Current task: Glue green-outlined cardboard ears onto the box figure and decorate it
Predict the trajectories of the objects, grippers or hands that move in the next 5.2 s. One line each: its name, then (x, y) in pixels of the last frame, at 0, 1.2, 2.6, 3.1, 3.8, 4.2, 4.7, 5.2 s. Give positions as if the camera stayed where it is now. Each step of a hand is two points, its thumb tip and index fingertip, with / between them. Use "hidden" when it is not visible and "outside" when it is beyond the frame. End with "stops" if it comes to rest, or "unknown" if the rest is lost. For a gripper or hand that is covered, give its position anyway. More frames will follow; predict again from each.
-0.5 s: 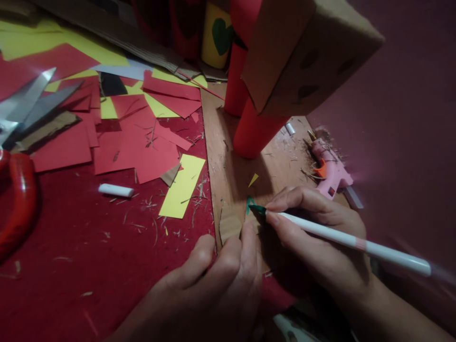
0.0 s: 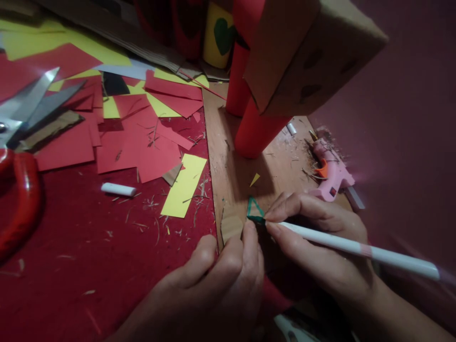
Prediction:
white marker with green tip: (343, 245) (349, 237) (349, 246) stops
left hand: (260, 300)/(261, 244) (257, 295)/(259, 247) (258, 298)/(264, 255) stops

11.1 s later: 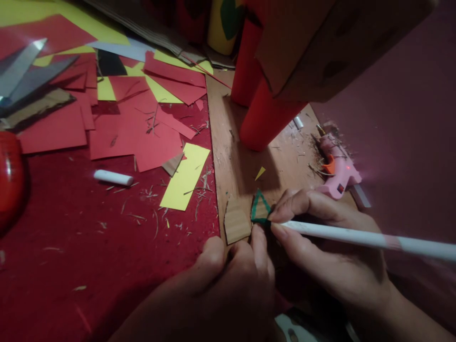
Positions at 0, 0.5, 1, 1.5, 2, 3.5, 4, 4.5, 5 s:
white marker with green tip: (362, 238) (360, 235) (381, 219) (375, 222) (375, 221) (379, 229) (365, 250) (387, 257) (363, 251)
green-outlined cardboard ear: hidden hidden hidden (271, 216) (261, 216) (266, 215) (263, 215) stops
right hand: (276, 219)/(279, 230) (274, 218)/(277, 226) (286, 210)/(293, 219) (289, 217)/(301, 226) (292, 219)/(305, 225) (289, 215)/(300, 225) (279, 229)/(288, 235) (288, 222)/(292, 228) (280, 224)/(281, 232)

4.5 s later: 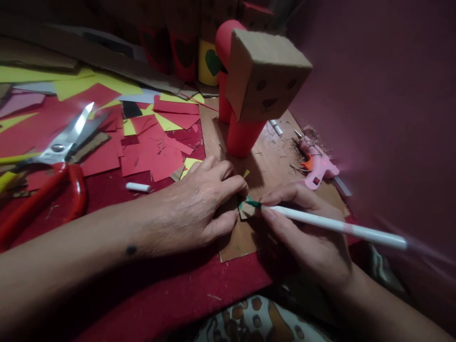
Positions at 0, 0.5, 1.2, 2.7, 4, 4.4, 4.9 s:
white marker with green tip: (326, 223) (315, 223) (309, 221) (313, 225) stops
right hand: (263, 209)/(263, 211) (258, 212)/(258, 217) (252, 212)/(255, 218) (254, 216)/(255, 225) stops

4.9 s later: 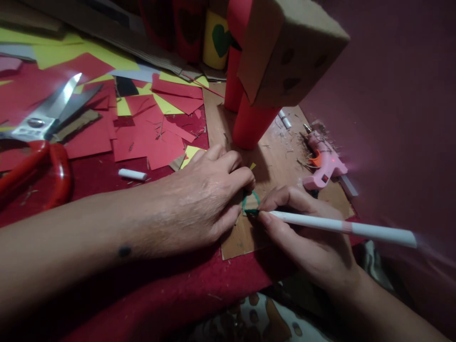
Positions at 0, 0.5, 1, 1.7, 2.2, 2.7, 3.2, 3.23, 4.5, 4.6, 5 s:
white marker with green tip: (331, 225) (329, 224) (334, 223) (334, 232) (331, 235) (337, 235) (335, 236) (336, 236) (352, 229) (354, 230) (340, 238)
right hand: (262, 209)/(264, 219) (261, 208)/(262, 215) (261, 207)/(265, 214) (265, 218)/(268, 230) (267, 210)/(262, 215) (268, 215)/(265, 221) (267, 212)/(264, 221) (268, 213)/(265, 223) (271, 217)/(274, 228) (273, 217)/(277, 227) (266, 215)/(265, 224)

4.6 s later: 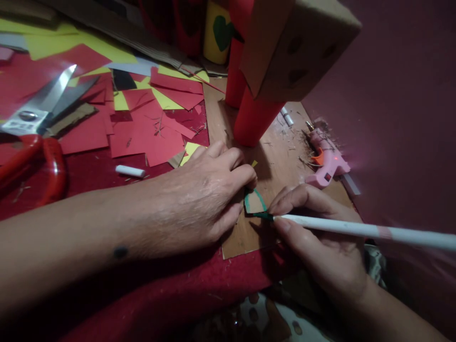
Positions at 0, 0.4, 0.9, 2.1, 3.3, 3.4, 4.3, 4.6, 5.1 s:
white marker with green tip: (360, 230) (344, 238) (356, 228) (341, 228) (352, 229) (345, 229) (348, 234) (348, 236) (347, 228)
right hand: (275, 215)/(279, 226) (268, 214)/(267, 222) (271, 213)/(275, 221) (264, 205)/(265, 209) (268, 209)/(269, 217) (266, 206)/(265, 209) (269, 214)/(271, 224) (268, 216)/(273, 230) (270, 209)/(270, 215)

